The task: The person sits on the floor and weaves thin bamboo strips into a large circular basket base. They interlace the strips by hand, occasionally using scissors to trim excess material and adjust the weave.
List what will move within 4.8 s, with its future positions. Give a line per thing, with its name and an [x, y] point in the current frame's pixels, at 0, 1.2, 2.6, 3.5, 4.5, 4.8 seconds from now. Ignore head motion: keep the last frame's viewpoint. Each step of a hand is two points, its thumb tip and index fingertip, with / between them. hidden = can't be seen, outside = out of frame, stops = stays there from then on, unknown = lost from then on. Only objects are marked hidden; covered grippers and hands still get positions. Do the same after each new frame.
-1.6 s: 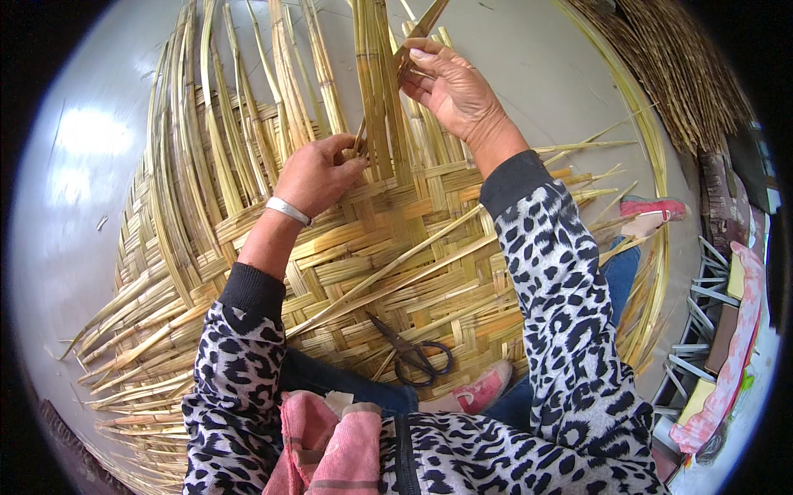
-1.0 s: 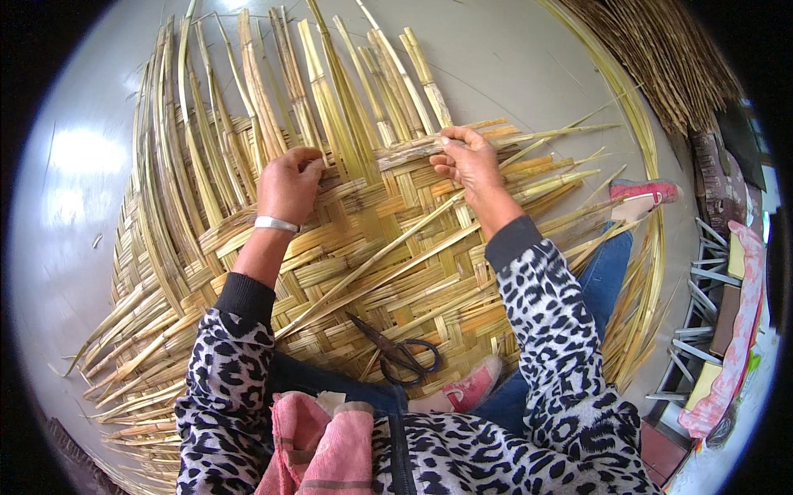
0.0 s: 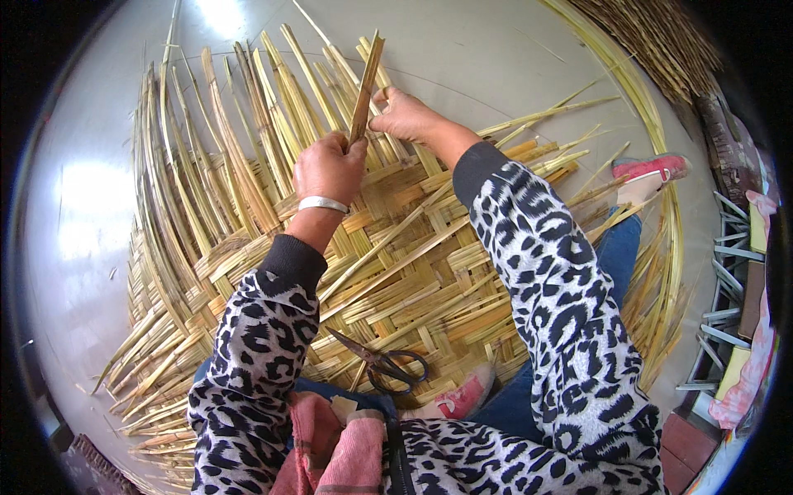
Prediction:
flat tan bamboo strip: [364, 99] [331, 109] [412, 139] [367, 173] stops
left hand: [363, 142]/[346, 152] [350, 142]/[336, 150] [348, 151]/[338, 142] [369, 200]/[336, 158] [368, 194]/[348, 161] [376, 192]/[357, 162]
right hand: [367, 124]/[375, 105] [372, 112]/[365, 102] [465, 107]/[463, 104] [457, 141]/[461, 125] [384, 185]/[382, 148] [390, 186]/[384, 153]

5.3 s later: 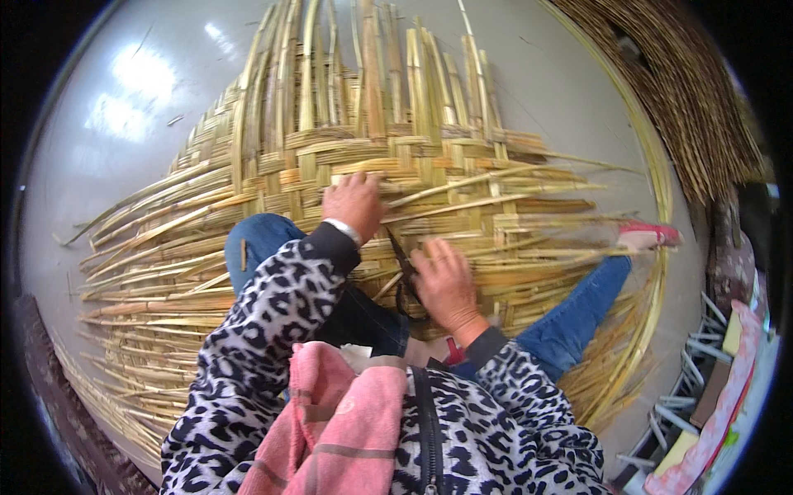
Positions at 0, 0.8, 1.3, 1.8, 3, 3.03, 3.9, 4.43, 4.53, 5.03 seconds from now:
bunch of long thin bamboo strips: [415, 200] [485, 154] [429, 222] [415, 250] [295, 262] [291, 262] [404, 211] [377, 174] [317, 172] [237, 180]
left hand: [385, 208]/[373, 186] [379, 165]/[376, 157] [375, 218]/[366, 213] [368, 259]/[360, 250] [315, 242]/[332, 230] [309, 239]/[327, 228] [240, 224]/[255, 209] [240, 182]/[254, 173] [252, 168]/[265, 164] [292, 159]/[309, 153]
right hand: [424, 274]/[419, 254] [422, 251]/[435, 224] [476, 200]/[465, 198] [472, 218]/[466, 215] [443, 224]/[434, 220] [454, 217]/[445, 213] [488, 179]/[488, 179] [565, 169]/[554, 176] [527, 169]/[516, 183] [355, 165]/[369, 180]

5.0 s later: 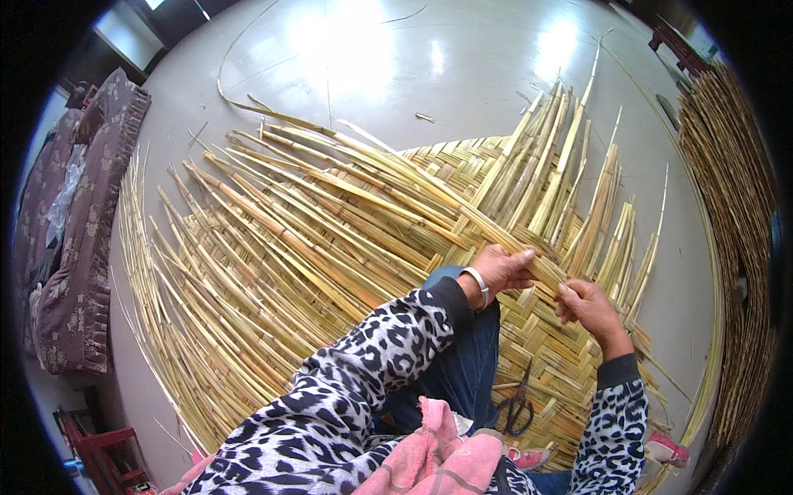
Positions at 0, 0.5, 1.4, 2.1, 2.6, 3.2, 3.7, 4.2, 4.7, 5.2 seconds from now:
bunch of long thin bamboo strips: [489, 230] [501, 231] [578, 218] [548, 189] [548, 193] [522, 216] [514, 220] [522, 224] [519, 224] [531, 234]
left hand: [532, 250]/[538, 254] [525, 242]/[532, 248] [507, 179]/[486, 187] [520, 184]/[510, 191] [522, 190]/[514, 189] [510, 172]/[508, 170] [469, 187]/[471, 182] [476, 186]/[480, 185] [474, 187]/[471, 180] [527, 233]/[522, 226]
right hand: [560, 287]/[557, 302] [566, 299]/[563, 313] [568, 230]/[562, 229] [529, 213]/[524, 211] [527, 214]/[522, 212] [521, 214]/[516, 223] [520, 226]/[527, 235] [533, 228]/[537, 240] [527, 231]/[527, 230] [544, 241]/[539, 236]

